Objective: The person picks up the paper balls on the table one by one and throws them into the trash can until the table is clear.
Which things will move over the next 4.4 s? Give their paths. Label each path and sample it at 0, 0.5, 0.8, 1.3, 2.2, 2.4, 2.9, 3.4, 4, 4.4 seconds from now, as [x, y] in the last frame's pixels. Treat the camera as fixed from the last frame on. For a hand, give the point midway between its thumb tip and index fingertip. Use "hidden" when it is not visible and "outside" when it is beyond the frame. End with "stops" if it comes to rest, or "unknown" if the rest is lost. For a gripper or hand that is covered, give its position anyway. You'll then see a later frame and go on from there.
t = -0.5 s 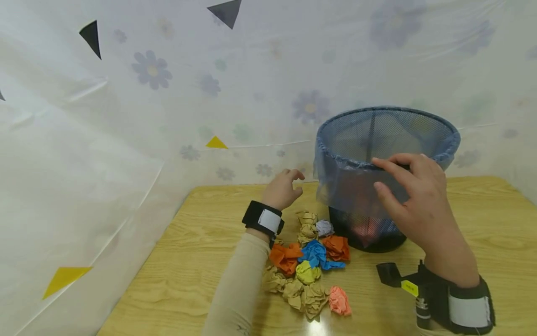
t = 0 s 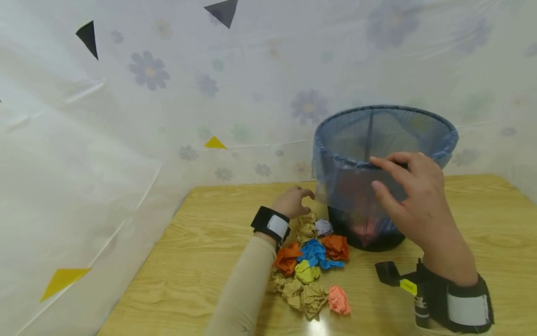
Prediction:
light tan paper ball: [307, 218] [308, 213] [309, 214] [310, 213] [295, 183] [293, 175] [295, 167] [299, 161] [313, 155] [332, 128]
left hand: [316, 205] [318, 213] [319, 214] [318, 213] [302, 184] [300, 177] [302, 170] [307, 166] [322, 161] [337, 139]

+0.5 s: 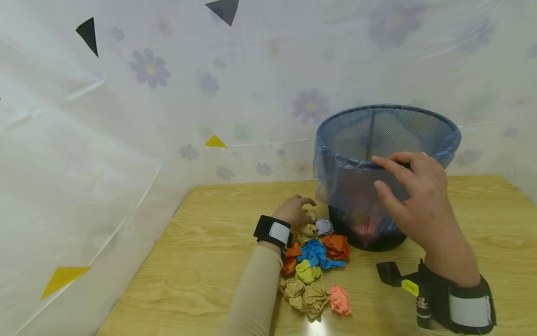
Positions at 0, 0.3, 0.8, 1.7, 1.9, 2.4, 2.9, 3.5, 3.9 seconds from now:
light tan paper ball: [309, 213] [310, 214] [310, 213] [296, 182] [294, 174] [296, 166] [300, 160] [315, 154] [335, 127]
left hand: [318, 213] [319, 214] [318, 213] [303, 183] [301, 176] [303, 170] [308, 165] [323, 160] [339, 138]

